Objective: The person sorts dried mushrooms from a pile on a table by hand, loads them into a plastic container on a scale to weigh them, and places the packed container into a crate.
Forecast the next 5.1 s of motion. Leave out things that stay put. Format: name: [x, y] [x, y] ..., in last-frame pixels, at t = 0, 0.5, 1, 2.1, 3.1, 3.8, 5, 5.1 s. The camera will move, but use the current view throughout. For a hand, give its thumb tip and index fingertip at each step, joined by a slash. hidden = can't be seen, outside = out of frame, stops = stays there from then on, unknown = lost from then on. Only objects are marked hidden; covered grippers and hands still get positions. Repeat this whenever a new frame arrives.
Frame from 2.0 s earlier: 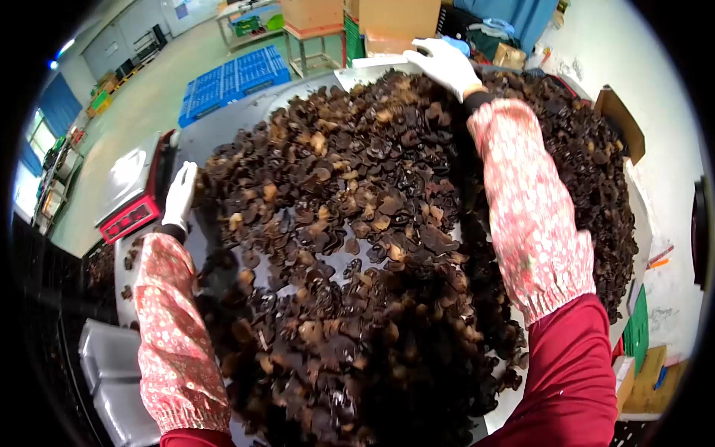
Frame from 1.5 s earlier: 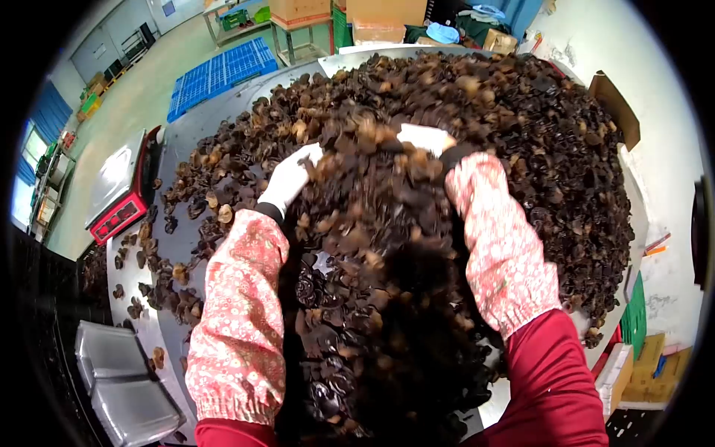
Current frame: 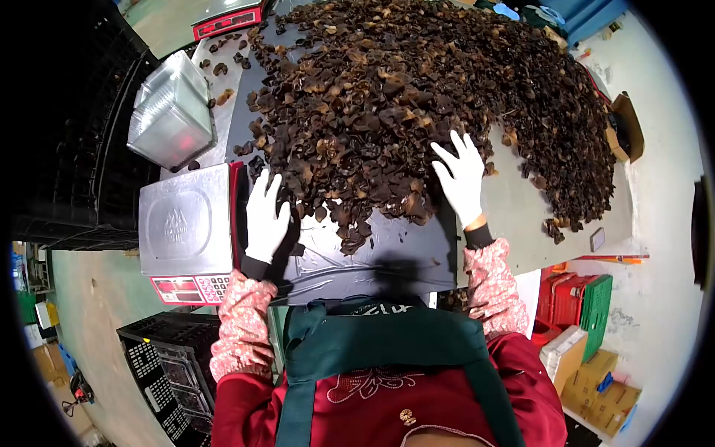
clear plastic clamshell container: hidden hidden hidden hidden hidden [173, 118] [169, 221] [168, 223]
left hand: [285, 205]/[281, 177] [313, 297]/[315, 270] [298, 272]/[293, 252] [309, 212]/[308, 183] [330, 210]/[324, 190] [156, 126]/[155, 125] [184, 279]/[178, 276] [184, 280]/[178, 277]
right hand: [433, 165]/[432, 146] [370, 288]/[366, 269] [353, 217]/[359, 198] [345, 236]/[343, 222] [356, 215]/[356, 207] [350, 213]/[352, 207] [155, 249]/[158, 245] [165, 258]/[165, 251]

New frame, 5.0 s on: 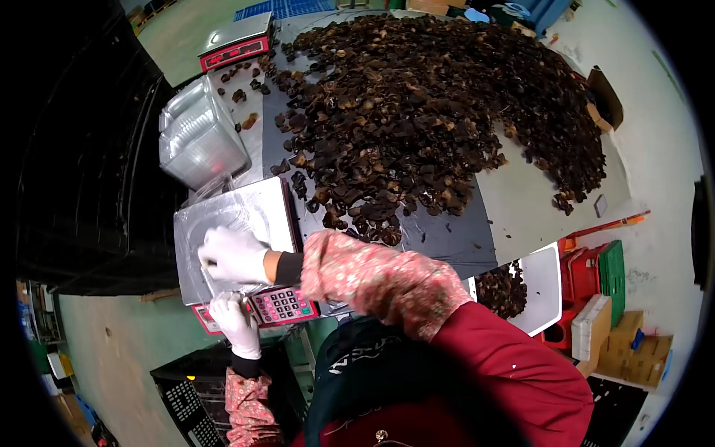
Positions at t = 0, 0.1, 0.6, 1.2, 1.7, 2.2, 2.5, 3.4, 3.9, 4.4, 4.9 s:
left hand: [242, 299]/[238, 296] [241, 300]/[236, 297] [354, 258]/[344, 236] [353, 242]/[345, 239] [341, 224]/[337, 214] [210, 270]/[200, 260] [206, 287]/[178, 263] [379, 244]/[374, 219] [341, 247]/[336, 238] [358, 254]/[357, 243] [299, 259]/[290, 247]
right hand: [211, 267]/[213, 263] [219, 279]/[218, 272] [359, 222]/[355, 201] [371, 228]/[366, 187] [404, 190]/[404, 183] [242, 213]/[240, 212] [203, 287]/[197, 270] [396, 254]/[396, 216] [365, 233]/[366, 196] [377, 209]/[371, 201] [370, 195]/[366, 184]

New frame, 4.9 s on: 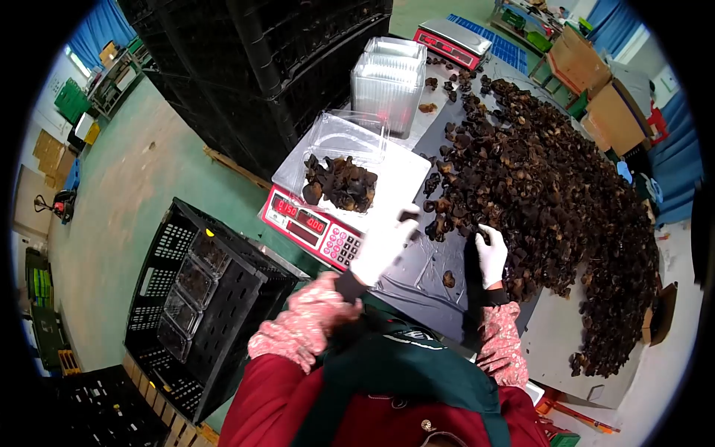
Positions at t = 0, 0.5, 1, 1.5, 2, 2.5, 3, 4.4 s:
left hand: [413, 230]/[413, 217] [318, 187]/[313, 154] [316, 185]/[310, 153] [235, 203]/[232, 186] [262, 243]/[270, 231] [266, 217]/[277, 208] [263, 222]/[273, 210] [293, 198]/[305, 193]
right hand: [478, 235]/[481, 225] [330, 158]/[331, 142] [325, 164]/[322, 157] [463, 213]/[460, 207] [473, 241]/[467, 228] [384, 191]/[390, 178] [404, 172]/[395, 173] [393, 130]/[379, 134]

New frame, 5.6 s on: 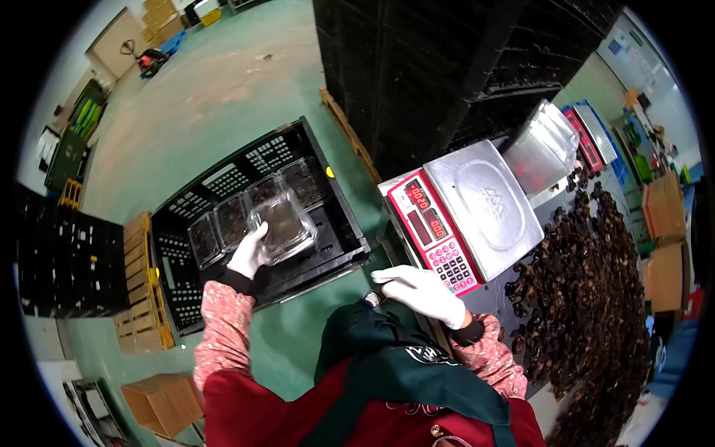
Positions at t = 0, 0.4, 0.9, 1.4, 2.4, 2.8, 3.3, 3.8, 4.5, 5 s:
clear plastic clamshell container: [281, 227] [314, 231] hidden hidden hidden hidden hidden hidden hidden hidden
clear plastic clamshell container: hidden hidden [548, 149] [537, 139] [483, 203] stops
left hand: [268, 224]/[280, 224] [318, 235]/[300, 241] [552, 157]/[558, 150] [545, 125]/[543, 124] [517, 347]/[538, 333] [520, 345]/[530, 339] [538, 310]/[547, 305] [476, 218]/[490, 209] [499, 255]/[519, 248] [525, 336]/[531, 337]
right hand: [387, 291]/[379, 273] [500, 297]/[491, 289] [494, 379]/[490, 376] [488, 398]/[483, 394] [530, 356]/[539, 355] [529, 368]/[549, 368] [535, 364]/[540, 359] [543, 259]/[547, 247] [541, 319]/[541, 319] [536, 326]/[539, 333]

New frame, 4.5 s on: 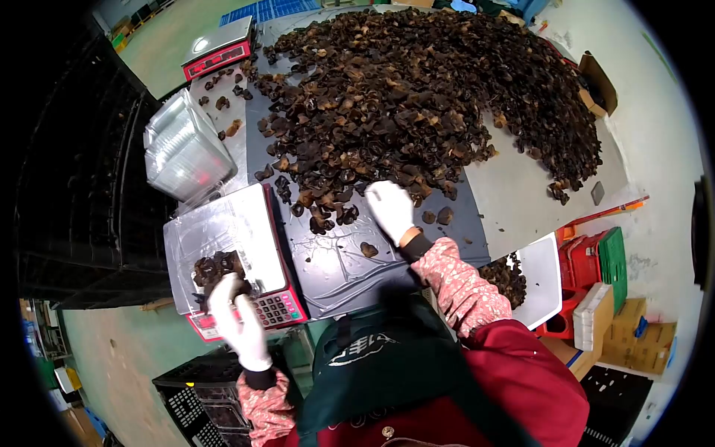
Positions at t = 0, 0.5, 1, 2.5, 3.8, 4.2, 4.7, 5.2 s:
left hand: [239, 298]/[231, 278] [366, 239]/[371, 230] [373, 188]/[363, 178] [385, 222]/[382, 200] [344, 212]/[341, 210] [359, 253]/[346, 235] [359, 256]/[359, 226] [329, 246]/[322, 234]
right hand: [361, 196]/[364, 193] [377, 192]/[388, 188] [409, 211]/[416, 208] [461, 207]/[455, 198] [492, 258]/[506, 232] [386, 242]/[389, 202] [381, 224]/[367, 203] [376, 188]/[369, 184]

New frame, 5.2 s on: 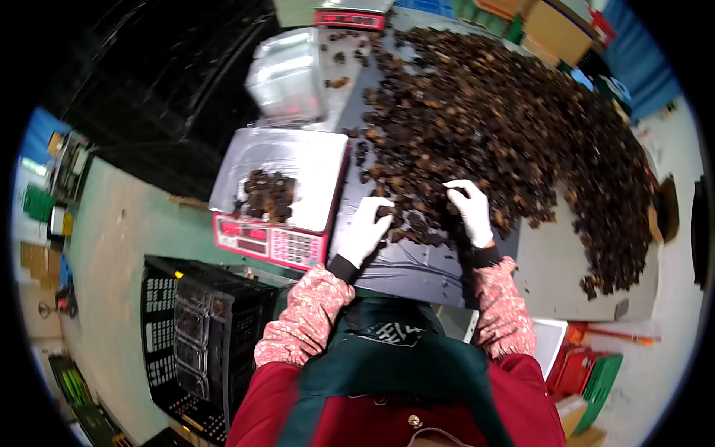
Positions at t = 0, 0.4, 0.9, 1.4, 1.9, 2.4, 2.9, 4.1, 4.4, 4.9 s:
left hand: [390, 220]/[390, 207] [235, 183]/[233, 167] [266, 213]/[239, 163] [271, 202]/[247, 161] [273, 187]/[251, 156] [260, 131]/[260, 125] [176, 213]/[182, 205] [243, 193]/[252, 182] [365, 226]/[374, 232] [362, 237]/[367, 217]
right hand: [454, 195]/[450, 189] [275, 164]/[269, 165] [259, 193]/[252, 162] [281, 198]/[278, 163] [378, 186]/[374, 174] [413, 219]/[405, 213] [292, 193]/[288, 162] [306, 156]/[300, 145] [376, 222]/[367, 211] [396, 191]/[390, 182]

